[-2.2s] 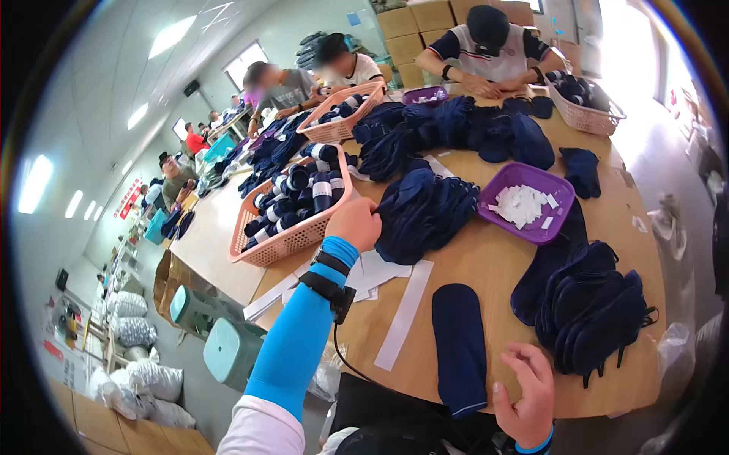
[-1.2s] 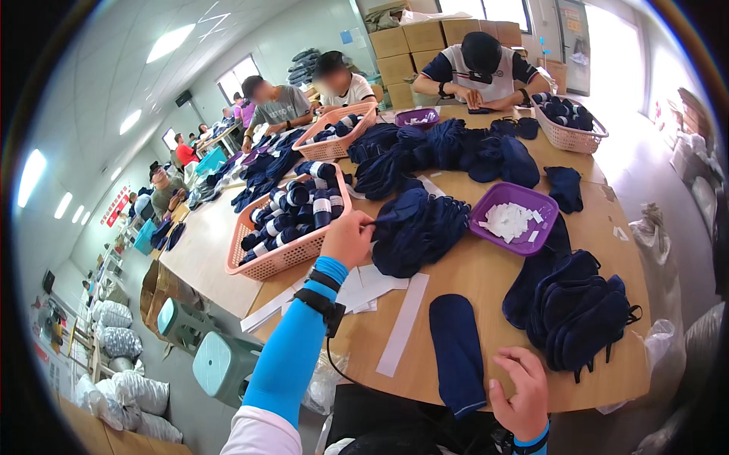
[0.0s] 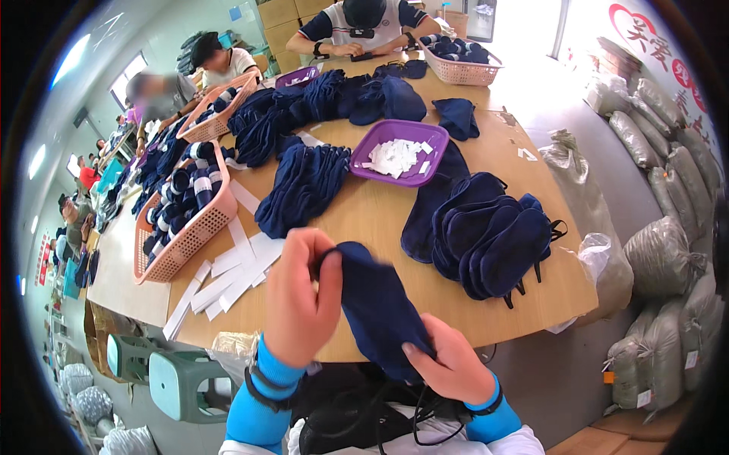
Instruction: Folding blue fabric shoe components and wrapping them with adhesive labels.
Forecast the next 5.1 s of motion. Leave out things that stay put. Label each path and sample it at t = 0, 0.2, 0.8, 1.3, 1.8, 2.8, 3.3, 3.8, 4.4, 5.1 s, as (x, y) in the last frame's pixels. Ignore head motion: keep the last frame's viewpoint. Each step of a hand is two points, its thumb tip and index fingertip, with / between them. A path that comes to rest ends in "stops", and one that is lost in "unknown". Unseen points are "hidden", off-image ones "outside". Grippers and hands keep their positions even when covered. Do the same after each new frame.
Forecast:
navy blue sock: (376, 307) (372, 307) (365, 300) (367, 299) (372, 295) (374, 293) (377, 292) (379, 295) (382, 292) (377, 299)
left hand: (333, 256)/(328, 249) (346, 263)/(337, 248) (340, 255)/(341, 247) (340, 260)/(345, 251) (373, 313)/(375, 279) (389, 319)/(376, 271) (391, 314)/(379, 268) (391, 314)/(380, 269) (391, 314)/(379, 268) (378, 307)/(374, 268)
right hand: (404, 355)/(402, 314) (404, 353)/(413, 302) (391, 343)/(381, 310) (388, 350)/(387, 318) (405, 356)/(399, 333) (409, 352)/(398, 349) (406, 350)/(416, 348) (406, 354)/(409, 354) (408, 357)/(406, 356) (401, 377)/(395, 365)

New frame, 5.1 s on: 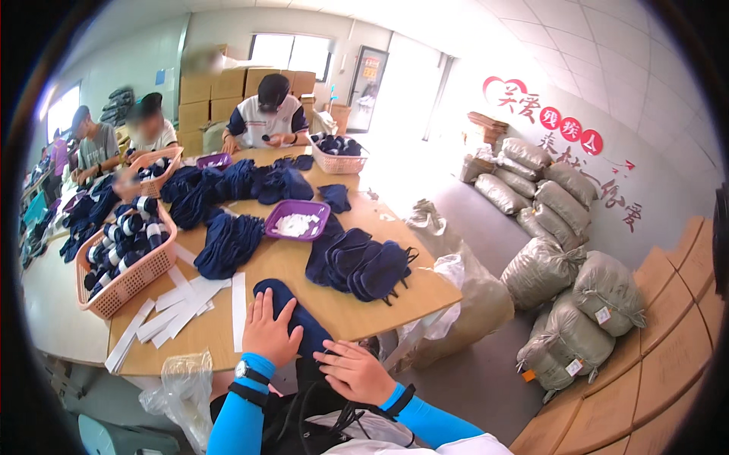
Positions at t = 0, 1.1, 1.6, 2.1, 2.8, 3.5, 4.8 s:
right hand: (330, 376)/(323, 366) (318, 383)/(318, 379) (320, 386)/(316, 375) (361, 374)/(356, 362) (383, 363)/(373, 365) (434, 374)/(424, 377) (530, 443)/(524, 446)

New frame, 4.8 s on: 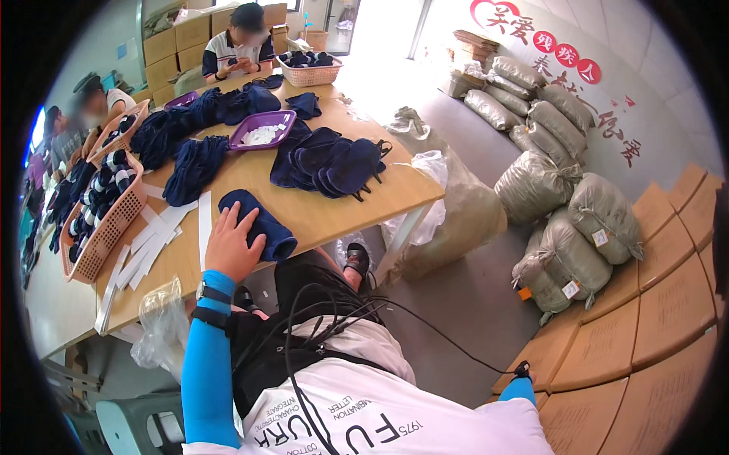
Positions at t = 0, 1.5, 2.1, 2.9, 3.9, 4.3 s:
left hand: (260, 237)/(254, 210) (334, 290)/(331, 273) (349, 372)/(359, 269) outside unknown
right hand: (525, 368)/(519, 371) (418, 239)/(427, 193) (147, 391)/(54, 275) unknown

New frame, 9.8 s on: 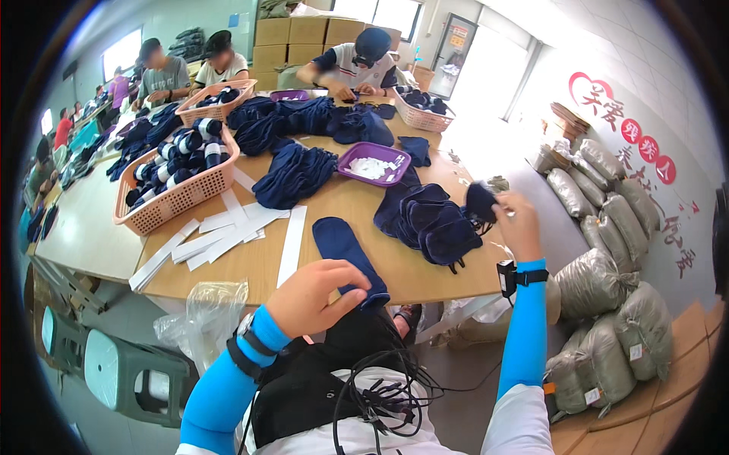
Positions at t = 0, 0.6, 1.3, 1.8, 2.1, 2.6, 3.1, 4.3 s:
navy blue sock: (345, 253) (345, 253) (345, 253) (345, 253) (345, 253) (345, 253) (345, 253) (331, 259)
navy eye mask with black straps: (481, 205) (379, 313) (349, 280) (421, 253) (348, 286) (350, 271) (391, 280) (396, 271)
left hand: (354, 299)/(360, 290) (367, 299)/(373, 284) (398, 323)/(370, 284) (241, 279)/(253, 279) (356, 285)/(350, 272) (369, 303)/(378, 284) (378, 314)/(390, 295) (323, 287)/(320, 270)
right hand: (486, 216)/(487, 212) (400, 323)/(395, 269) (419, 291)/(377, 251) (467, 228)/(455, 223) (390, 259)/(362, 261) (387, 270)/(368, 266) (413, 263)/(398, 274) (419, 252)/(413, 257)

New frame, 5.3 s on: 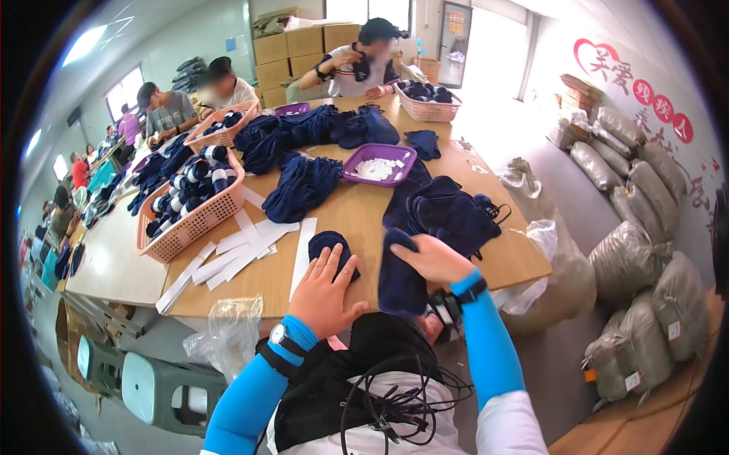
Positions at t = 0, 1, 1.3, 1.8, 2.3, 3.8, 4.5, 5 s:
navy blue sock: (334, 253) (362, 239) (362, 239) (367, 251) (371, 248) hidden hidden hidden
navy eye mask with black straps: (402, 275) (379, 271) (375, 271) (380, 284) (377, 268) (385, 269) hidden hidden
left hand: (361, 300)/(354, 258) (366, 281)/(381, 262) (382, 312)/(388, 283) (375, 315)/(389, 297) (380, 304)/(384, 286) (385, 285)/(385, 267) (406, 262)/(399, 250) (408, 266)/(402, 244)
right hand: (393, 249)/(401, 255) (392, 305)/(394, 295) (397, 310)/(401, 294) (402, 312)/(402, 300) (388, 272)/(396, 282) (396, 250)/(402, 257) (410, 236)/(413, 242) (409, 238)/(414, 245)

